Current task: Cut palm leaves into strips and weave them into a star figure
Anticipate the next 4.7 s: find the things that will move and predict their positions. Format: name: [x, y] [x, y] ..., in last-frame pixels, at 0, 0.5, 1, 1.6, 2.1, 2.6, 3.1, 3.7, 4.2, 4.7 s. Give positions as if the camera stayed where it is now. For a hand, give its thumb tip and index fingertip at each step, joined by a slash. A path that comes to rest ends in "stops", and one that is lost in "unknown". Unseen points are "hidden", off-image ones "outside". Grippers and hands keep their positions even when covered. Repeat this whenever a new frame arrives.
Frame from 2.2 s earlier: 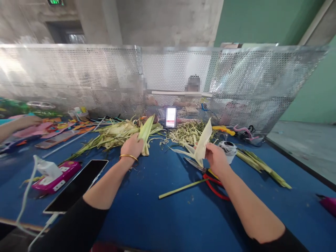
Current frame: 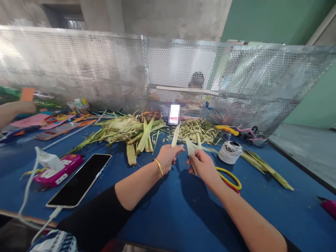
pale tapered leaf: [175, 139] [169, 140] [161, 135] [190, 148] [187, 148] [205, 149] [196, 174] [196, 179] [195, 176] [192, 175]
pale curved leaf strip: [191, 151] [183, 159] [203, 144] [190, 171] stops
left hand: [185, 144]/[183, 151] [175, 138]/[177, 144] [159, 128]/[167, 135] [192, 148]/[196, 148] [191, 148]/[191, 151] [197, 152]/[192, 147] [200, 156]/[197, 163] [207, 168]/[202, 162] [197, 152]/[194, 158] [194, 150]/[191, 155]
right hand: [189, 155]/[190, 160] [184, 162]/[185, 172] [202, 153]/[198, 157] [187, 159]/[189, 164] [190, 156]/[192, 157] [207, 144]/[209, 147] [197, 154]/[197, 154] [193, 155]/[197, 158] [196, 152]/[196, 155] [197, 153]/[201, 158]

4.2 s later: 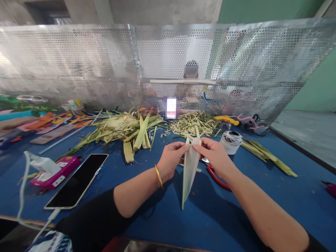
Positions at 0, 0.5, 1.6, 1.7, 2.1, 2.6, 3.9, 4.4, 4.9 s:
pale tapered leaf: [190, 169] [187, 169] [266, 129] [259, 127] [205, 165] [191, 172] [192, 173] [190, 175] [191, 169]
thin pointed leaf strip: hidden hidden [166, 145] [160, 143] [188, 162] [182, 185] stops
left hand: [193, 145]/[190, 151] [190, 143]/[187, 149] [155, 130]/[155, 131] [152, 126]/[153, 128] [190, 144]/[191, 150] [190, 143]/[186, 149] [189, 147]/[190, 155] [188, 146]/[188, 154] [193, 144]/[190, 152]
right hand: [192, 145]/[193, 148] [193, 146]/[198, 151] [272, 117]/[279, 120] [262, 119]/[268, 121] [203, 141]/[205, 142] [188, 156]/[190, 148] [191, 148]/[193, 150] [192, 149]/[193, 152] [191, 146]/[193, 150]

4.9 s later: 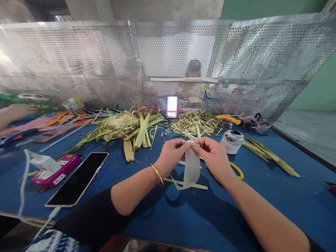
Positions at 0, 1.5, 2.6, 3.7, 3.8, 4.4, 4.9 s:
pale tapered leaf: [192, 168] [164, 138] [193, 151] [174, 140] [172, 138] [175, 138] [174, 149]
left hand: [193, 143]/[190, 151] [163, 127]/[165, 130] [203, 154]/[199, 159] [185, 139]/[192, 141] [182, 138]/[190, 142] [183, 139]/[187, 144] [171, 132]/[172, 132]
right hand: [192, 145]/[194, 149] [253, 212]/[252, 222] [195, 144]/[197, 150] [188, 147]/[187, 150] [187, 147]/[186, 150] [185, 148]/[185, 154] [180, 163]/[187, 173]

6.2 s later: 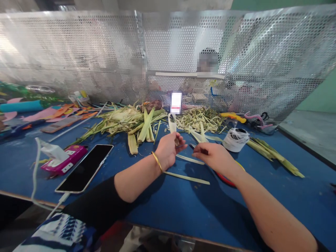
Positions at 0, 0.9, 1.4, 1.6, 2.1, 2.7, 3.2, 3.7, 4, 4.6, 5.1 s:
pale tapered leaf: [173, 126] [197, 137] [201, 139] [204, 141] [199, 134] [172, 119] [197, 135] [200, 135] [208, 137] [203, 135] [202, 141]
pale curved leaf strip: [189, 160] [200, 134] [204, 138] [207, 139] [201, 133] [172, 119] [199, 134] [202, 134] [209, 136] [205, 136] [202, 141]
thin pointed leaf strip: [187, 178] [187, 178] [187, 178] [187, 178] [187, 178] [202, 151] [205, 138] [209, 130] [218, 136] [215, 143] [205, 151]
left hand: [177, 136]/[179, 136] [194, 147]/[201, 151] [196, 148]/[195, 152] [198, 147]/[199, 156] [194, 148]/[192, 151] [174, 131]/[178, 133] [197, 148]/[206, 155] [198, 148]/[199, 156] [199, 148]/[198, 159] [193, 139]/[190, 151] [197, 144]/[191, 157]
right hand: [191, 156]/[194, 158] [193, 147]/[195, 150] [192, 147]/[192, 149] [194, 144]/[196, 152] [223, 127]/[224, 131] [196, 149]/[201, 154] [200, 141]/[204, 146] [198, 141]/[203, 147] [198, 142]/[197, 146] [229, 128]/[234, 129] [207, 140]/[206, 138]

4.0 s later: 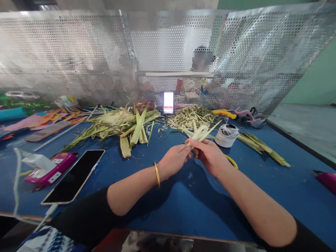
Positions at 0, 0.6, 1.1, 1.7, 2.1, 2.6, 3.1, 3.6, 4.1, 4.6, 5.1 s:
pale tapered leaf: [198, 135] [194, 134] [194, 139] [187, 139] [187, 146] [184, 151] [187, 151] [185, 144] [186, 145] [193, 141] [192, 149]
pale curved leaf strip: [200, 134] [195, 134] [194, 139] [187, 139] [187, 146] hidden hidden hidden hidden hidden hidden
thin pointed leaf strip: [206, 134] [205, 141] [197, 150] [194, 150] hidden hidden hidden [189, 145] hidden hidden hidden
left hand: [190, 146]/[190, 157] [184, 138]/[182, 150] [188, 142]/[183, 156] [180, 140]/[176, 151] [180, 146]/[172, 157] [187, 151]/[175, 162] [186, 152]/[178, 160] [181, 146]/[169, 154] [187, 143]/[184, 156] [184, 142]/[184, 150] [188, 153]/[183, 156]
right hand: [188, 141]/[188, 144] [218, 125]/[224, 126] [199, 138]/[197, 136] [201, 137]/[199, 140] [184, 147]/[189, 127] [189, 152]/[193, 159] [185, 157]/[184, 150] [198, 142]/[199, 153] [189, 149]/[190, 153] [208, 129]/[205, 133] [194, 143]/[196, 149]

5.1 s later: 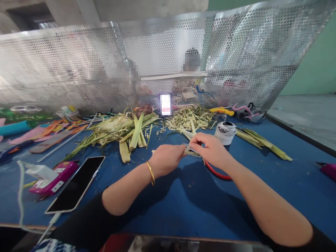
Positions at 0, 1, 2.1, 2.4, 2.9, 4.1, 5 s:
pale tapered leaf: [189, 150] [185, 147] [185, 148] [189, 148] hidden [191, 143] [193, 142]
thin pointed leaf strip: hidden hidden hidden [190, 151] hidden hidden [197, 139]
left hand: [186, 154]/[181, 157] [185, 150]/[180, 154] [185, 152]/[180, 154] [183, 151]/[178, 155] [179, 148]/[176, 158] [182, 149]/[184, 158] [189, 145]/[191, 154]
right hand: [191, 143]/[193, 149] [186, 147]/[191, 151] [189, 147]/[187, 144] [196, 143]/[193, 141] [184, 150]/[175, 143] [201, 135]/[196, 140] [188, 143]/[189, 146]

